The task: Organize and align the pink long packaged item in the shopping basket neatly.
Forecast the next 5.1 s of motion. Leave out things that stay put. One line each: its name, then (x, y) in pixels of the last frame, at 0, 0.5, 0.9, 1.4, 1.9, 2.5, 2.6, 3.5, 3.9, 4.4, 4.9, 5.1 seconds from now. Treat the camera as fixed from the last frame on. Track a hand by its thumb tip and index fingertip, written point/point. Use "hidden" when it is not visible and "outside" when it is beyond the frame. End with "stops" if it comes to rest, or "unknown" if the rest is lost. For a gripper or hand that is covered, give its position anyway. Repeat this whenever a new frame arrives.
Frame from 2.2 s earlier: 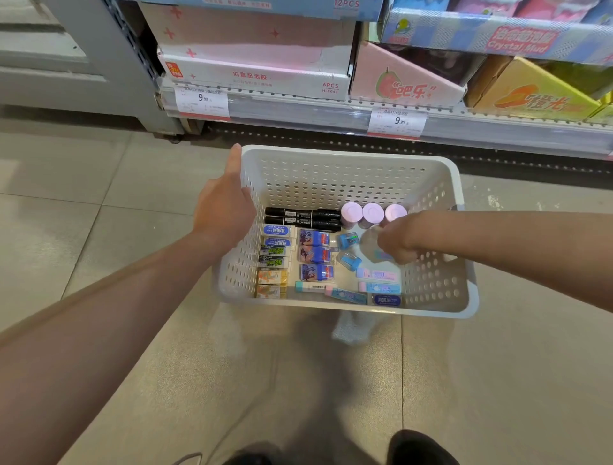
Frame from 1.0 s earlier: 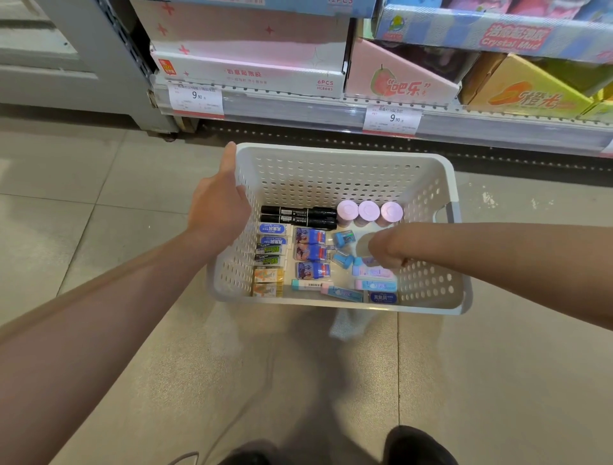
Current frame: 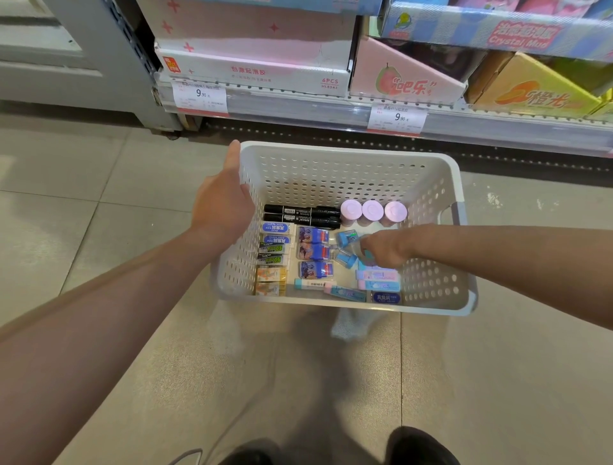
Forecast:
blue-labelled white eraser: (385, 298) (385, 298) (389, 298) (295, 239) (278, 223) stops
long pink and teal packaged eraser: (369, 256) (373, 287) (367, 288) (335, 254) (301, 219) (295, 219) (295, 218) (357, 256) (376, 263) (376, 269) (384, 289) (383, 289)
right hand: (377, 259)/(369, 254) (379, 286)/(358, 287) (377, 295)/(355, 286) (310, 233)/(318, 239) (291, 234)/(294, 244) (285, 240)/(296, 241) (286, 240)/(296, 240) (345, 248)/(338, 245) (365, 257)/(352, 257) (368, 265)/(359, 263) (372, 282)/(360, 286) (369, 281)/(359, 283)

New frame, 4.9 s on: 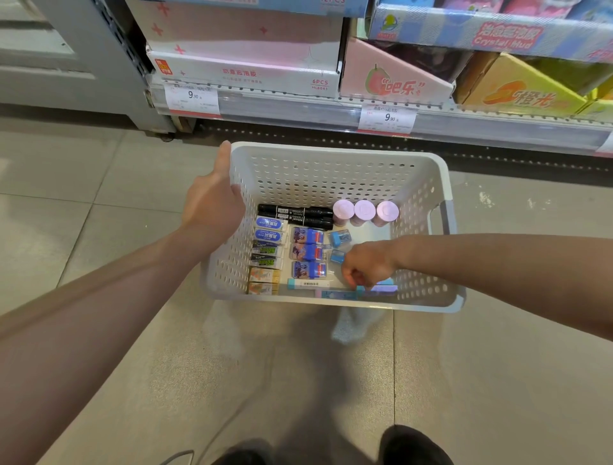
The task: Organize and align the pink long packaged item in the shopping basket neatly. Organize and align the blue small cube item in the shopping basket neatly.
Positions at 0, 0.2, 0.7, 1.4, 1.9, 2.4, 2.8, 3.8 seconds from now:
long blue and pink packaged eraser: (336, 294) (336, 294) (336, 294) (339, 294) (368, 251) (373, 254) (372, 259) hidden
right hand: (364, 282)/(353, 286) (361, 281)/(352, 282) (338, 291)/(338, 285) (339, 288)/(340, 287) (372, 246)/(367, 244) (378, 248)/(372, 240) (372, 248)/(362, 236) (367, 274)/(350, 279)

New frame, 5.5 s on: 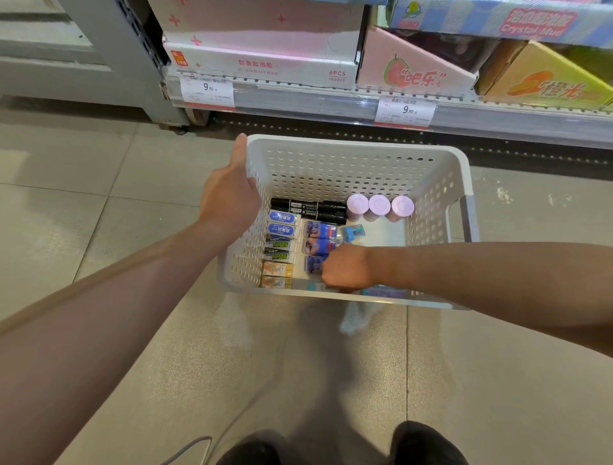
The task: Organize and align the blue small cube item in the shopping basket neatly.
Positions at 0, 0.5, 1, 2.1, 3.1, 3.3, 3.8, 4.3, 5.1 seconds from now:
long pastel packaged eraser with white side: (323, 286) (330, 287) (341, 259) (384, 248) hidden hidden hidden hidden hidden
small blue cube sharpener: (353, 253) (353, 253) (353, 253) (353, 253) (353, 253) (354, 250) (351, 248) (340, 248) (338, 259)
right hand: (336, 276)/(336, 273) (339, 279)/(340, 275) (356, 254)/(370, 256) (383, 248)/(383, 242) (377, 238)/(372, 235) (360, 255)/(346, 233) (352, 258)/(342, 237) (340, 255)/(333, 251) (335, 265)/(330, 256)

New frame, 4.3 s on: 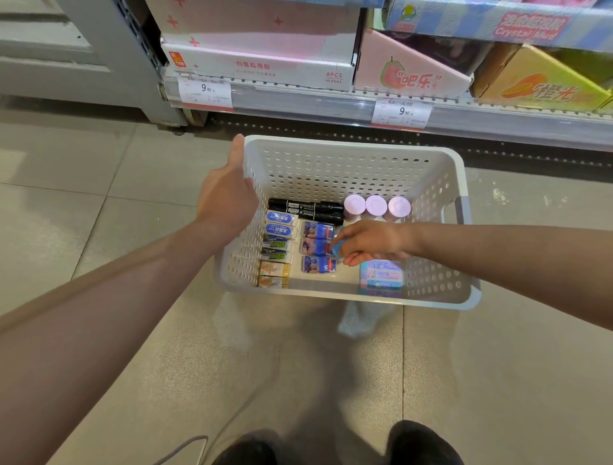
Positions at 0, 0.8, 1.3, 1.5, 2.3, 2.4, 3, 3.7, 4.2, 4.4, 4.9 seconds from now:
small blue cube sharpener: (337, 248) (335, 259) (385, 229) hidden hidden hidden hidden hidden (393, 230) stops
small blue cube sharpener: (350, 233) (350, 233) (350, 233) (350, 233) (350, 233) (350, 233) (347, 231) (344, 228) (367, 203) (373, 214) (371, 228)
right hand: (337, 255)/(330, 252) (332, 265)/(327, 256) (396, 217)/(386, 214) (390, 217)/(381, 213) (388, 224)/(366, 218) (379, 224)/(366, 223) (360, 226)/(347, 228) (339, 240)/(341, 225) (369, 205)/(362, 196) (375, 216)/(370, 202) (376, 224)/(372, 219)

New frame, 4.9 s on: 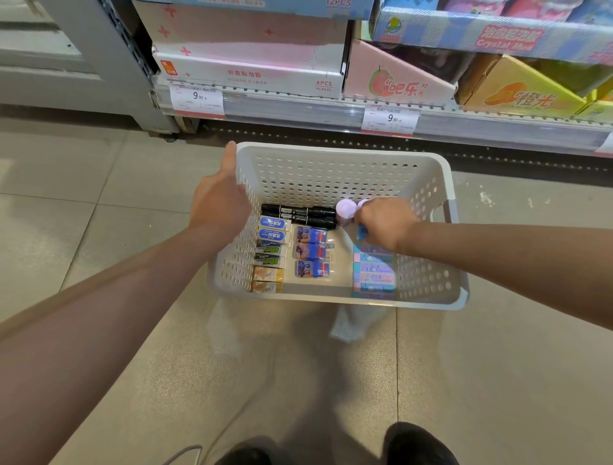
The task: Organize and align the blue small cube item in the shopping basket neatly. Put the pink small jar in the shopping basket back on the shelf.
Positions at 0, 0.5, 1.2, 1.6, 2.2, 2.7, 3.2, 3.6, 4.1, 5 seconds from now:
white perforated shopping basket: (339, 225) (341, 225) (340, 225) (337, 226) (337, 226) (333, 207) (333, 85) hidden hidden hidden
left hand: (239, 181)/(227, 135) (239, 182)/(228, 137) (238, 183)/(227, 137) (234, 197)/(235, 153) (228, 242)/(249, 210) (211, 223)/(234, 191) (94, 100)/(156, 34) unknown
right hand: (368, 227)/(364, 223) (363, 228)/(352, 215) (368, 231)/(353, 215) (397, 227)/(381, 191) (439, 239)/(454, 181) (448, 219)/(459, 159) (574, 100)/outside unknown

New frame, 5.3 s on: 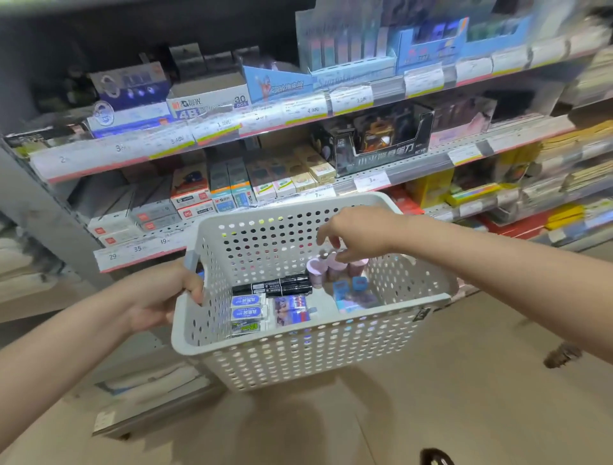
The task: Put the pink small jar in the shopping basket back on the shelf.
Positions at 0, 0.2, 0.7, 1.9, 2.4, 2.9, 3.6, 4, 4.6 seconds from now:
white perforated shopping basket: (305, 286) (343, 271) (439, 232) (511, 175) (547, 165) (540, 168) (529, 162) (522, 160) (530, 155)
small pink jar: (317, 271) (351, 257) (426, 227) (478, 185) (528, 146) (479, 110) (442, 119) (444, 118) (478, 102)
left hand: (200, 304)/(229, 268) (258, 289)/(273, 257) (368, 241)/(365, 223) (454, 176)/(443, 171) (510, 173)/(486, 170) (507, 177)/(490, 170) (493, 169)/(475, 164) (486, 167)/(470, 165) (492, 163)/(475, 159)
right hand: (335, 251)/(315, 238) (359, 251)/(333, 236) (429, 223)/(405, 213) (491, 176)/(476, 176) (538, 147)/(521, 137) (487, 112)/(478, 111) (449, 119)/(439, 122) (451, 114)/(436, 116) (491, 102)/(481, 106)

